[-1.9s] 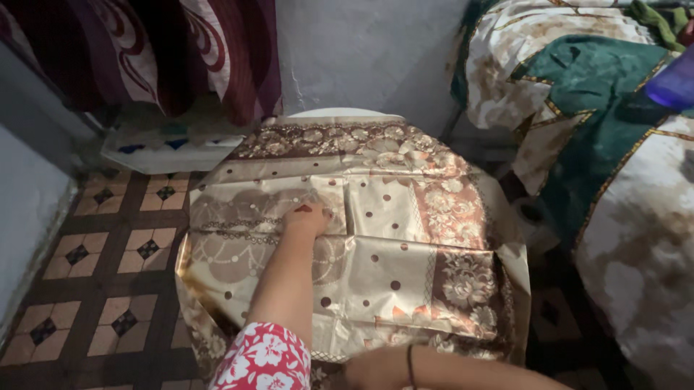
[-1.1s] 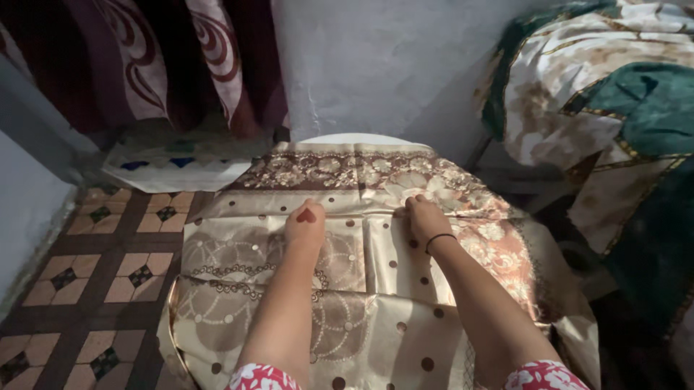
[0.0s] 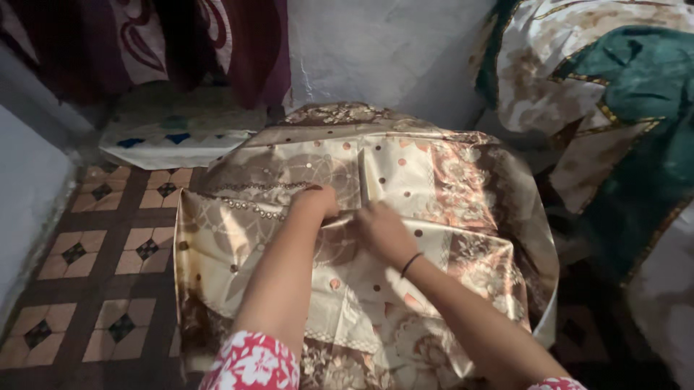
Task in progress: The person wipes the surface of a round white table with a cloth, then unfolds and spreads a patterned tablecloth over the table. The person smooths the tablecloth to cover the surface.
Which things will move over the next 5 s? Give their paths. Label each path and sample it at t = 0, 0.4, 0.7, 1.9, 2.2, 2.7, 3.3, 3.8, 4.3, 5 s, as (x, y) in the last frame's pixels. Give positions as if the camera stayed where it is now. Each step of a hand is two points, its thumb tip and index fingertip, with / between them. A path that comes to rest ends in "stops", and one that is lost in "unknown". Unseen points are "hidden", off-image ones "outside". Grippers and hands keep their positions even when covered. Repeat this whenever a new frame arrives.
left hand: (335, 209)/(333, 195) (336, 210)/(337, 199) (337, 206)/(340, 195) (346, 226)/(332, 195) (347, 222)/(331, 193) (356, 222)/(332, 193) (389, 234)/(367, 198) (366, 226)/(363, 200) (357, 219)/(353, 192) (357, 223)/(345, 194)
right hand: (358, 233)/(361, 221) outside/(314, 348) outside (383, 237)/(391, 209) (387, 232)/(392, 208) (451, 242)/(465, 241) (522, 234)/(533, 240) (372, 268)/(376, 231) (385, 241)/(394, 215) (477, 292)/(505, 275)

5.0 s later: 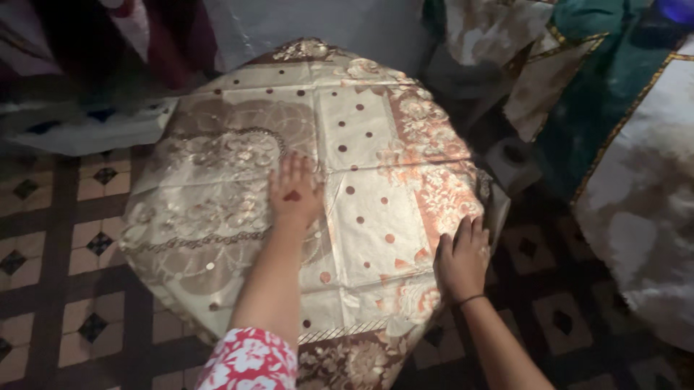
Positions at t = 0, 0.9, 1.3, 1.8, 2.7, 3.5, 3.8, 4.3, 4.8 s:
gold and brown patterned tablecloth: (314, 190) (315, 176) (315, 174) (317, 190) (322, 190) (325, 192) (319, 191) (314, 189) (316, 185)
left hand: (320, 183)/(304, 154) (373, 219)/(356, 184) (368, 212)/(351, 178) (312, 204)/(297, 176) (130, 243)/(130, 253) (120, 209)/(125, 227) (108, 224)/(122, 245) (97, 225)/(100, 236) (208, 189)/(175, 178)
right hand: (443, 235)/(468, 216) (489, 220)/(479, 226) (493, 177)/(485, 182) (365, 216)/(372, 187) (307, 215)/(311, 180) (300, 216)/(307, 182) (301, 213)/(306, 179) (299, 213)/(305, 179) (386, 165)/(401, 141)

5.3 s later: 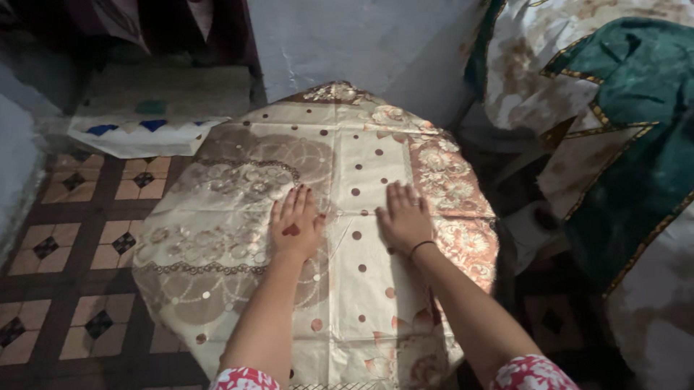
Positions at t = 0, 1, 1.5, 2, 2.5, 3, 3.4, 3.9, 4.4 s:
gold and brown patterned tablecloth: (323, 227) (325, 220) (331, 219) (319, 209) (316, 208) (307, 208) (306, 203) (306, 206) (313, 211)
left hand: (321, 216)/(309, 189) (322, 207)/(316, 180) (191, 198)/(179, 212) (310, 174)/(302, 154) (317, 154)/(304, 129) (316, 137)/(299, 107) (311, 132)/(296, 104) (306, 127)/(297, 106) (309, 108)/(297, 86)
right hand: (379, 209)/(391, 183) (334, 207)/(343, 182) (400, 189)/(418, 169) (320, 181)/(324, 157) (326, 132)/(333, 113) (330, 93)/(344, 92) (303, 94)/(316, 86) (300, 96)/(305, 85) (317, 87)/(326, 91)

